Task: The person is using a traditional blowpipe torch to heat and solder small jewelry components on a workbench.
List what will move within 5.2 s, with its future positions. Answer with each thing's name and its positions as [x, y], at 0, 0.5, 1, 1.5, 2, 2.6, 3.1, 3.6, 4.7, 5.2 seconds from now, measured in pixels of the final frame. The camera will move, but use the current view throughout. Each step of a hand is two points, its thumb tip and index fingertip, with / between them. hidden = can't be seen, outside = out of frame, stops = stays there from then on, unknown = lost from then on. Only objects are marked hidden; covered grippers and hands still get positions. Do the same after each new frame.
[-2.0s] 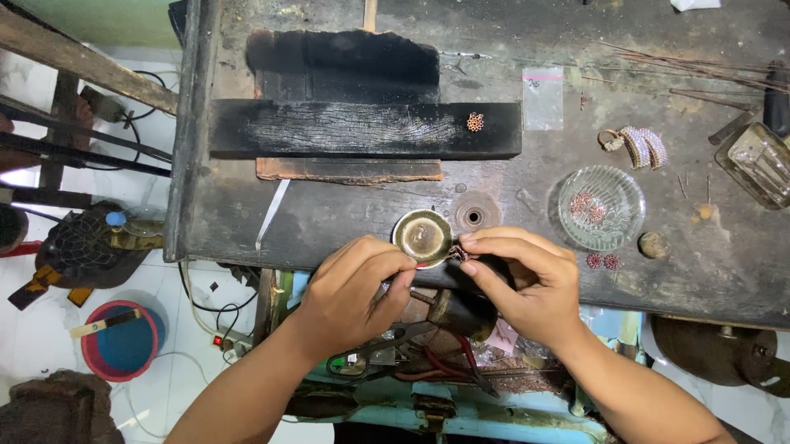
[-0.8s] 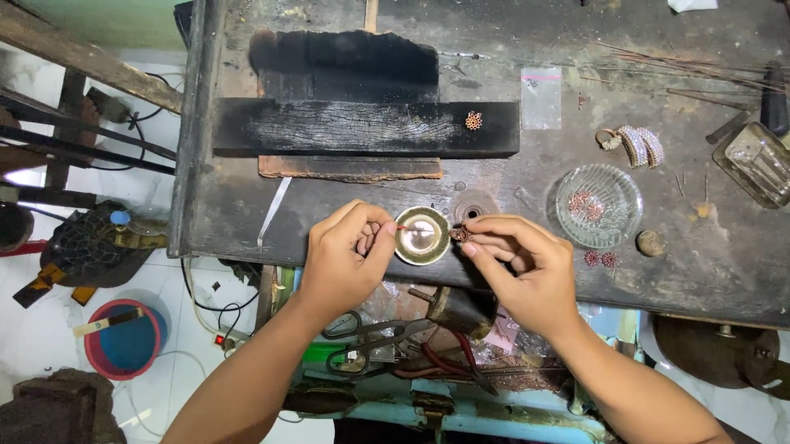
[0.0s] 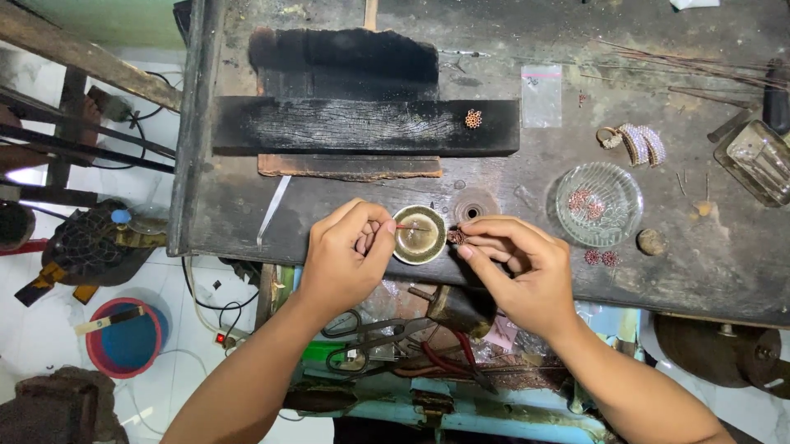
copper beaded flower ornament: [456, 236] [455, 235] [454, 236] [455, 235] [464, 247] [461, 257] [461, 257] [460, 258] [459, 243] [455, 246]
thin red-handled applicator: [410, 227] [409, 230] [411, 232] [410, 232] [409, 251] [423, 259] [427, 261] [428, 262] [412, 237] [411, 233]
left hand: [386, 220]/[388, 230] [387, 224]/[389, 233] [387, 224]/[389, 234] [385, 223]/[389, 234] [390, 242]/[395, 252] [402, 255]/[408, 257] [409, 257]/[412, 259] [412, 257]/[414, 259] [389, 228]/[390, 240] [387, 226]/[390, 237]
right hand: [465, 246]/[467, 230] [464, 246]/[467, 230] [463, 247]/[466, 231] [464, 246]/[466, 230] [471, 245]/[467, 239] [471, 250]/[461, 247] [472, 251]/[461, 249] [471, 253]/[460, 249] [470, 240]/[460, 236] [466, 243]/[456, 239]

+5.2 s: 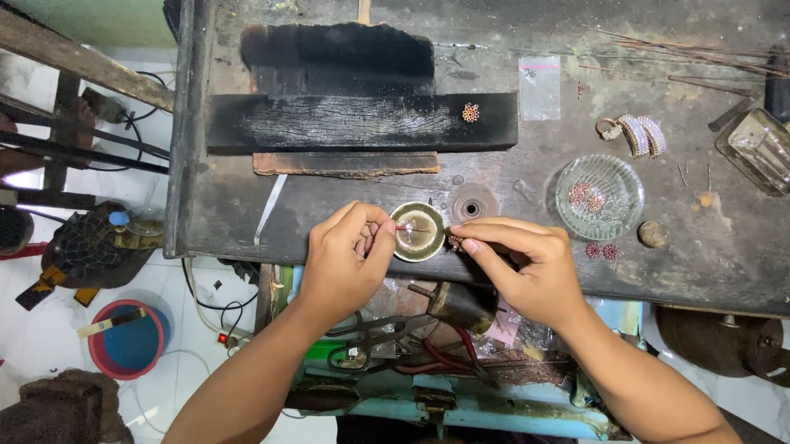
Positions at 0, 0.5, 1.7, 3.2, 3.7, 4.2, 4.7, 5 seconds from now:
copper beaded flower ornament: [454, 242] [459, 245] [457, 249] [488, 259] [504, 266] [507, 231] [500, 220] [436, 131]
thin red-handled applicator: [410, 229] [420, 249] [428, 254] [402, 229] [410, 231] [385, 234] stops
left hand: [386, 222]/[388, 234] [402, 241]/[408, 252] [411, 248]/[415, 252] [394, 226]/[387, 216] [390, 218]/[383, 209] [496, 244]/[477, 229] [494, 216]/[483, 211] [438, 141]/[424, 138]
right hand: [466, 239]/[455, 235] [468, 241]/[457, 238] [467, 245]/[456, 243] [487, 266]/[501, 256] [500, 273]/[522, 264] [505, 236]/[531, 233] [502, 228]/[524, 222] [501, 226]/[516, 217]

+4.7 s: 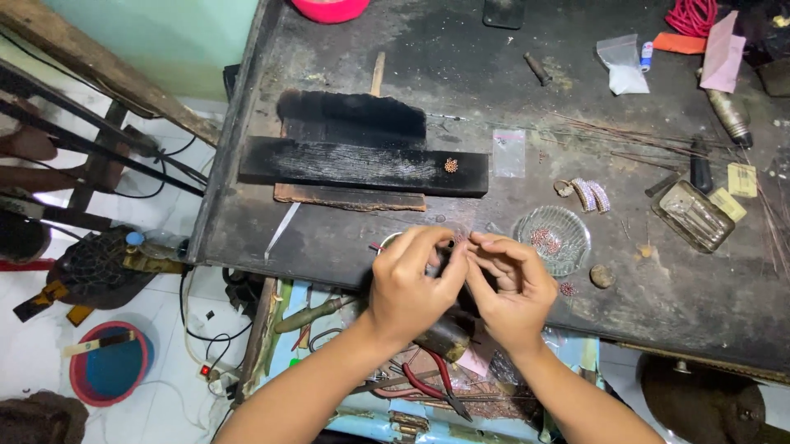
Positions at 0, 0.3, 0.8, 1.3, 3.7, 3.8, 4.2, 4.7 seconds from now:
copper beaded flower ornament: [460, 241] [419, 174] [418, 163] stops
metal blowpipe torch: hidden hidden hidden hidden hidden hidden [141, 154] [122, 346]
light blue workbench drawer: [417, 380] [417, 380] [417, 380] [417, 380] hidden [404, 324] [406, 333] [422, 329]
left hand: [460, 242]/[451, 238] [421, 184]/[411, 181] [417, 173]/[408, 166] [419, 176]/[406, 166] [74, 192]/[52, 186] [140, 162]/[135, 145] [155, 194]/[160, 179] [204, 352]/[220, 357]
right hand: [469, 256]/[486, 251] [468, 254]/[479, 246] [464, 256]/[470, 247] [463, 257]/[467, 247] unknown

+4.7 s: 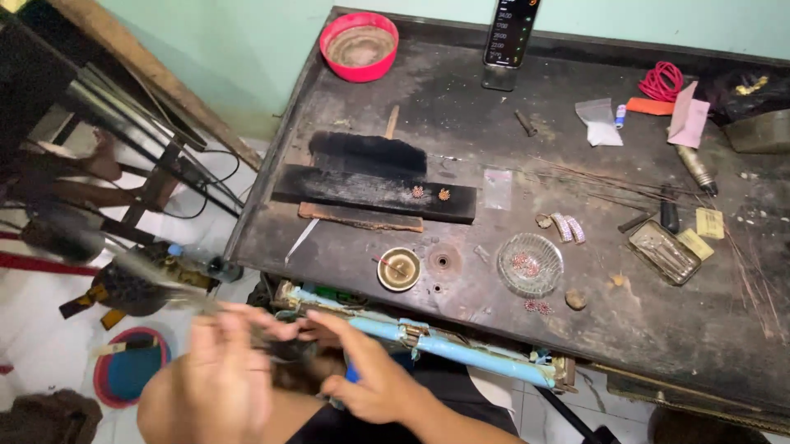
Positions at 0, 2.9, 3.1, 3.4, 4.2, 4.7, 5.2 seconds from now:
metal blowpipe torch: [179, 292] [455, 262] [459, 265] [462, 264] [456, 285] [454, 277] [464, 286]
green lighter: hidden hidden hidden hidden hidden [338, 304] [312, 296]
right hand: [326, 389]/[310, 315] [418, 340]/[410, 325] [420, 344]/[414, 326] [423, 341]/[416, 325] [420, 367]/[414, 346] [430, 358]/[417, 339] [429, 369]/[424, 344]

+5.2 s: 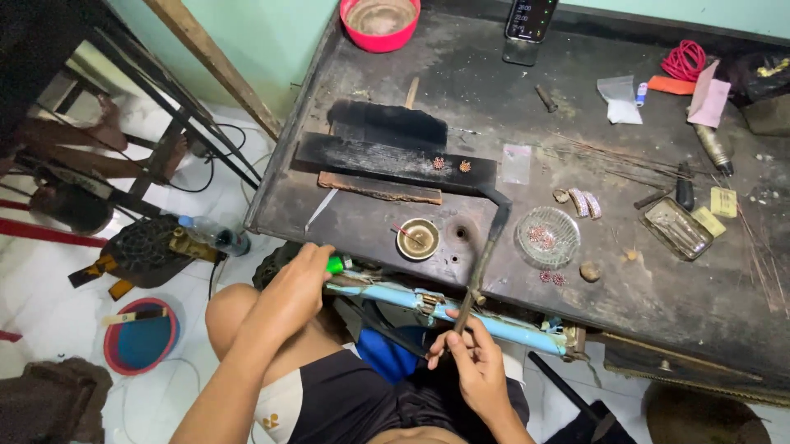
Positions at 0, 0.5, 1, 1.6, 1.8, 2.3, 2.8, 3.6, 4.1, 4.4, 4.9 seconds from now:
metal blowpipe torch: [485, 257] [493, 255] [496, 256] [462, 266] [455, 267] [451, 263] [412, 239] [396, 209] [406, 207] [391, 204] [392, 201]
green lighter: [333, 264] [414, 317] [403, 308] [407, 253] [422, 244] [438, 240] [381, 268] stops
left hand: [324, 275]/[333, 261] [398, 315]/[417, 301] [420, 323]/[420, 309] [407, 222]/[422, 241] [427, 213]/[432, 234] [437, 214]/[452, 245] [394, 299]/[393, 276] [373, 270]/[374, 240] [381, 273]/[383, 242] [374, 273]/[375, 243] [377, 271]/[376, 243]
right hand: [450, 334]/[444, 311] [445, 334]/[456, 300] [440, 339]/[488, 293] [425, 346]/[462, 299] [421, 348]/[459, 298] [419, 340]/[458, 288] [392, 317]/[418, 261] [372, 349]/[372, 331] [371, 356]/[379, 337] [372, 355]/[362, 295] [373, 363]/[369, 301]

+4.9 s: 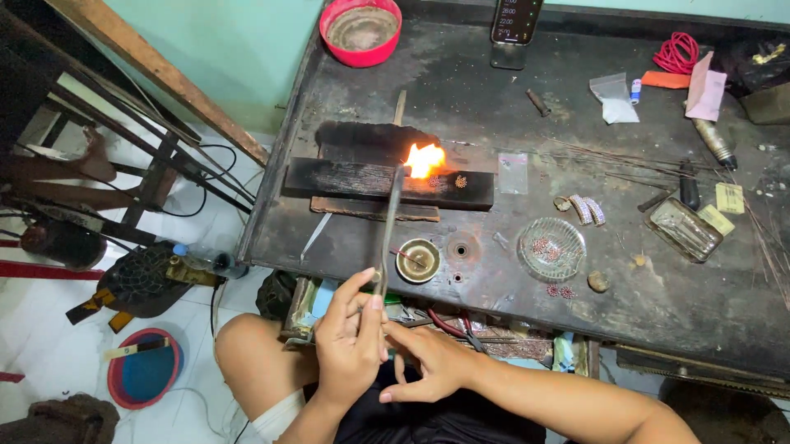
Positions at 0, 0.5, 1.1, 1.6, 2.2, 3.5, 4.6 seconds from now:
metal blowpipe torch: [389, 228] [389, 228] [400, 236] [407, 235] [412, 237] [406, 223] [407, 225]
left hand: [378, 303]/[375, 273] [378, 305]/[376, 276] [385, 309]/[384, 275] [388, 307]/[390, 274] [392, 310]/[395, 282] [386, 289]/[391, 274] [389, 290]/[392, 277]
right hand: [382, 399]/[372, 332] [384, 430]/[385, 389] outside/[354, 392] [373, 437]/[345, 388] [376, 431]/[348, 390] stops

